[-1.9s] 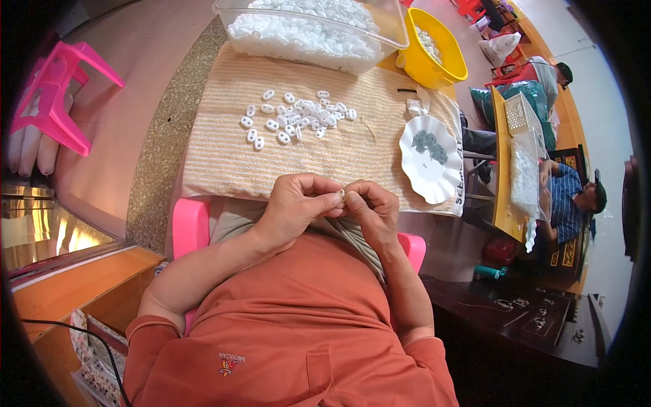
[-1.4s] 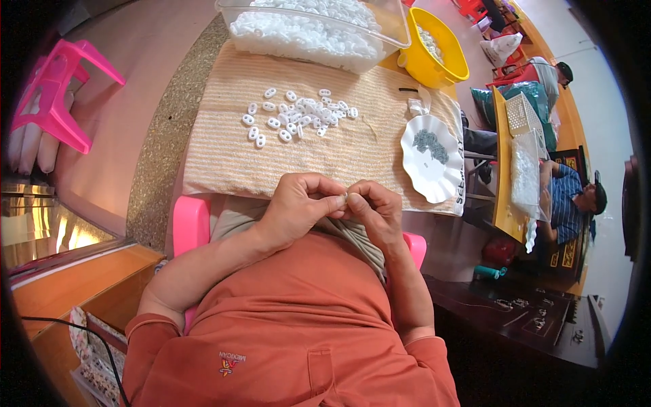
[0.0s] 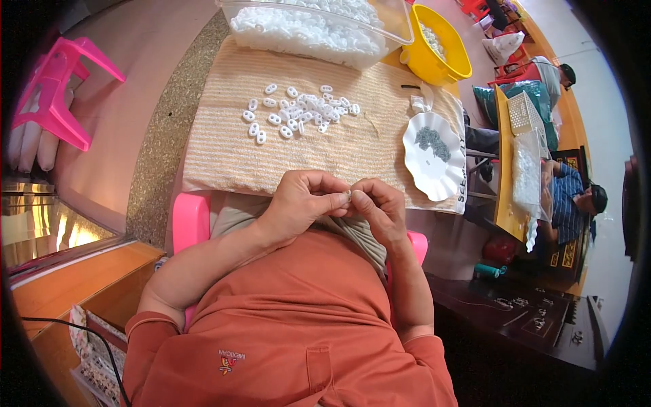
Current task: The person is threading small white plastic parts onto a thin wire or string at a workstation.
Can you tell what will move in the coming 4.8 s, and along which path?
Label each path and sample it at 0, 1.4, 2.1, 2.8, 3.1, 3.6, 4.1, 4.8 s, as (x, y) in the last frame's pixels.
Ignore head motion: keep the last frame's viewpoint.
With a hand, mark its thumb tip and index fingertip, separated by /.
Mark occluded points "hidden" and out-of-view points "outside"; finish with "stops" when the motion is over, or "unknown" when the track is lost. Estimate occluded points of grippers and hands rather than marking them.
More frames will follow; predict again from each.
small white plastic cord-lock insert: (348, 194) (347, 191) (343, 186) (341, 181) stops
white oval two-hole cord-lock shell: (355, 109) (355, 109) (355, 109) (355, 109) (358, 121) (363, 142) (357, 158) (353, 166)
right hand: (356, 194)/(349, 196) (357, 192)/(350, 189) (369, 182)/(363, 181) (366, 113)/(365, 104) (359, 114)/(362, 107) (368, 143)/(365, 131) (359, 165)/(356, 149) (357, 173)/(352, 157)

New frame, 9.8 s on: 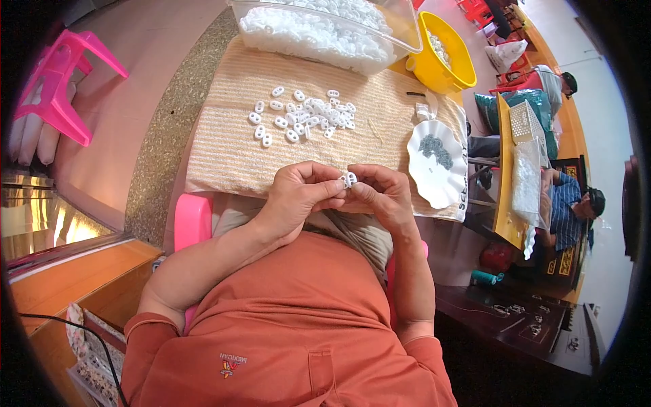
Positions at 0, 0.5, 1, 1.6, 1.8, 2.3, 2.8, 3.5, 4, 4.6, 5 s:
white oval two-hole cord-lock shell: (351, 179) (351, 180) (352, 183) (348, 185) (348, 187) (350, 189) (350, 192) (350, 189) (366, 183) hidden hidden
right hand: (354, 186)/(349, 168) (355, 188)/(349, 170) (355, 189)/(348, 173) (354, 192)/(347, 176) (352, 196)/(345, 179) (354, 197)/(348, 180) (355, 200)/(348, 180) (355, 199)/(347, 182) (366, 186)/(366, 179) (487, 68)/(492, 66) (416, 118)/(416, 113)

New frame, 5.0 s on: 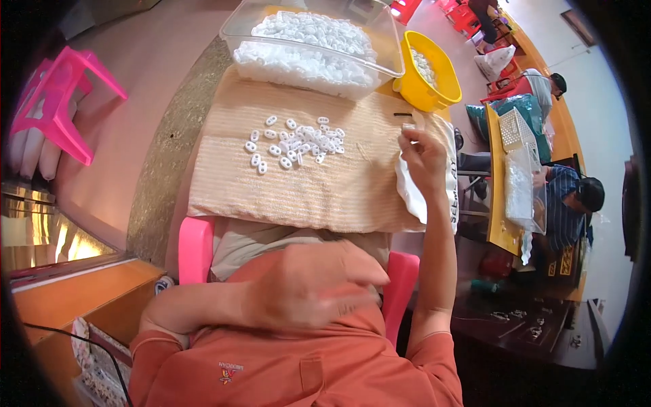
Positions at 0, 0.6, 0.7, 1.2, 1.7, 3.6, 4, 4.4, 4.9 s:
small white plastic cord-lock insert: hidden hidden hidden (354, 161) (328, 193) (338, 208) stops
left hand: (366, 288)/(377, 275) (440, 386)/(461, 382) (444, 386)/(464, 386) (347, 214)/(349, 194) (324, 190)/(328, 185) (333, 209)/(337, 203) stops
right hand: (402, 139)/(403, 134) (342, 155)/(344, 149) (343, 154)/(345, 150) (356, 165)/(357, 164) (337, 198)/(336, 188) (348, 212)/(345, 208) stops

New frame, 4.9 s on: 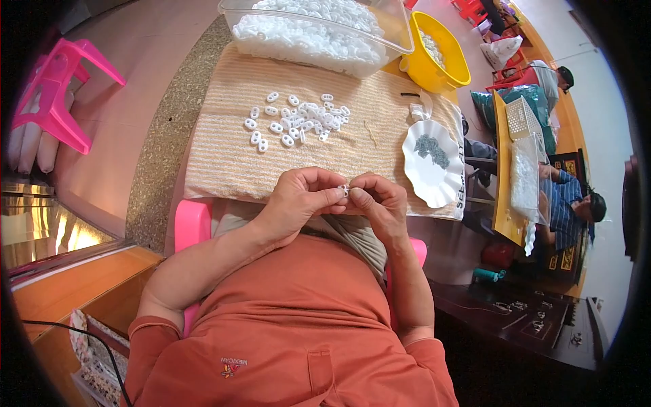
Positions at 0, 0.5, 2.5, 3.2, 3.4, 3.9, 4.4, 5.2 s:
small white plastic cord-lock insert: (345, 190) (344, 193) (317, 155) (317, 160) (318, 160) (321, 164) (324, 167) hidden
white oval two-hole cord-lock shell: (324, 135) (324, 135) hidden (337, 149) (340, 150) (346, 153) (352, 156) (349, 158)
right hand: (355, 191)/(351, 188) (353, 193)/(349, 191) (314, 158)/(312, 133) (345, 152)/(344, 147) (356, 151)/(352, 143) (358, 159)/(351, 148) (352, 168)/(350, 150) (350, 166)/(345, 155)

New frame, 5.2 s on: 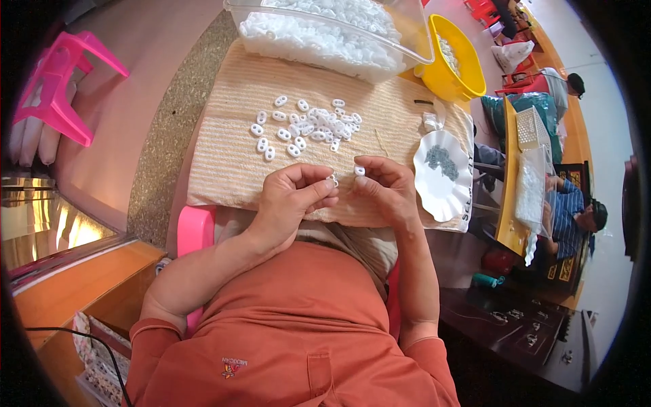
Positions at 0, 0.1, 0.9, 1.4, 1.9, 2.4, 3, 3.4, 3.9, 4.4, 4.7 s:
small white plastic cord-lock insert: hidden hidden (333, 182) (335, 185) (337, 189) (337, 190) (337, 190) (338, 189) (343, 189) (342, 193) hidden
white oval two-hole cord-lock shell: (360, 171) (362, 168) (356, 174) (352, 179) (348, 182) (347, 184) (345, 186) (345, 186) (350, 187) (348, 193) (344, 196)
right hand: (359, 178)/(355, 165) (361, 176)/(355, 165) (358, 182)/(353, 164) (356, 186)/(348, 168) (354, 191)/(346, 171) (354, 193)/(344, 174) (351, 196)/(341, 177) (350, 197)/(341, 177) (356, 198)/(346, 177) (350, 208)/(344, 182) (347, 212)/(342, 185)

